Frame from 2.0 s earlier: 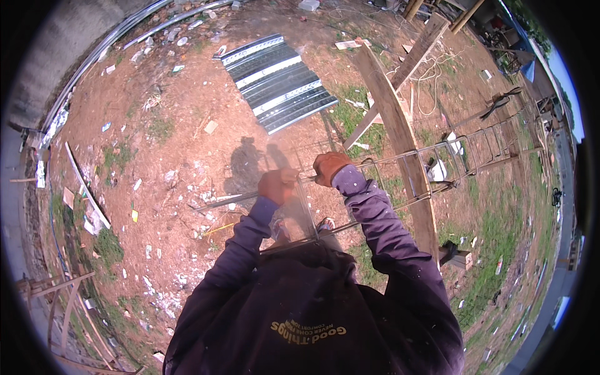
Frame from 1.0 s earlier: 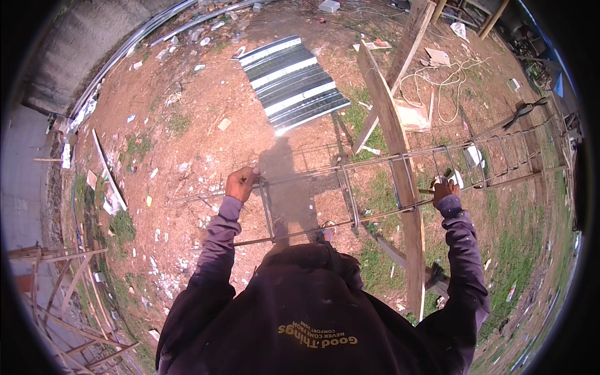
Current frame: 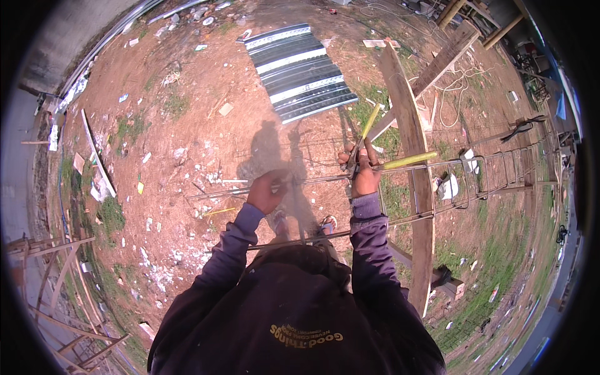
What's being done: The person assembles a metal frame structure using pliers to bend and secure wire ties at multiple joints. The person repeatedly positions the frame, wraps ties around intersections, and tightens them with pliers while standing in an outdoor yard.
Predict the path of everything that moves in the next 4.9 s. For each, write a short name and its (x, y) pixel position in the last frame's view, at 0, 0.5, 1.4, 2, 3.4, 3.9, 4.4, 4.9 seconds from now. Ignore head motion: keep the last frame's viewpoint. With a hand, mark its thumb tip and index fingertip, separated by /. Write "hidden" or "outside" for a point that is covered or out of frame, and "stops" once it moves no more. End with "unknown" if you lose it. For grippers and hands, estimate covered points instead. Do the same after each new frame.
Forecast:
yellow-handled pliers: (366, 155) (314, 150) (309, 143) (309, 141) (302, 143) (302, 151) (306, 140) (310, 130)
left hand: (286, 186)/(284, 172) (279, 152)/(275, 142) (330, 155)/(302, 117) (334, 127)/(330, 126) (323, 122)/(314, 132) (315, 124)/(309, 140) (329, 109)/(314, 112) (335, 124)/(321, 118)
right hand: (366, 149)/(366, 139) (306, 146)/(306, 140) (300, 150)/(300, 142) (288, 160)/(288, 146) (275, 166)/(295, 140) (291, 162)/(290, 152) (284, 149)/(289, 143) (281, 162)/(288, 156)

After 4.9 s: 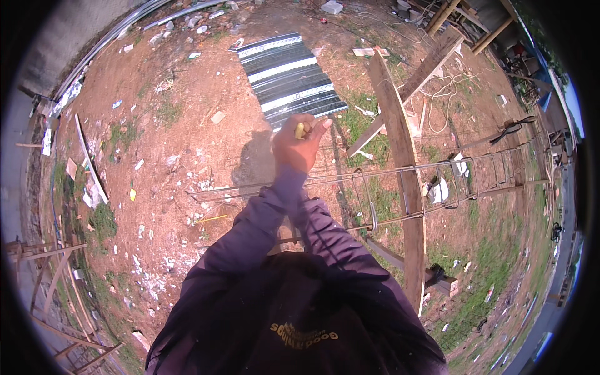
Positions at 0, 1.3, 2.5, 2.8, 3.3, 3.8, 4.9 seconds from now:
yellow-handled pliers: (301, 133) (285, 132) (293, 158) (295, 167) (389, 244) (409, 259) (422, 240)
left hand: (324, 127)/(312, 122) (269, 107)/(275, 106) (289, 115)/(289, 124) (268, 112)/(297, 120) (350, 237)/(345, 239) (314, 218)/(323, 224) (391, 266)/(385, 251)
right hand: (273, 166)/(279, 160) (265, 139)/(278, 134) (264, 157)/(278, 138) (287, 192)/(292, 171) (393, 243)/(391, 223) (413, 250)/(402, 245) (402, 239)/(401, 228)

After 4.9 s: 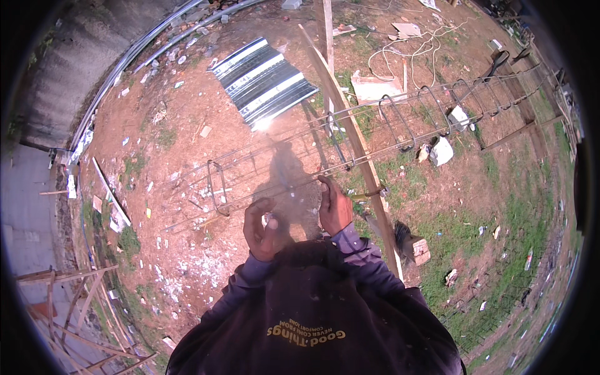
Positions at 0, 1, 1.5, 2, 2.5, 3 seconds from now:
thin wire tie: hidden (311, 218) (296, 199) (292, 196) (303, 186) (299, 186)
left hand: (275, 215)/(272, 200) (264, 201)/(262, 192) (279, 181)/(280, 189) (289, 186)/(286, 191) (294, 186)/(290, 193) (297, 182)/(292, 191)
right hand: (320, 191)/(320, 180) (310, 216)/(306, 221) (297, 201)/(296, 203) (291, 202)/(292, 202) (310, 193)/(308, 191) (308, 190)/(304, 187)

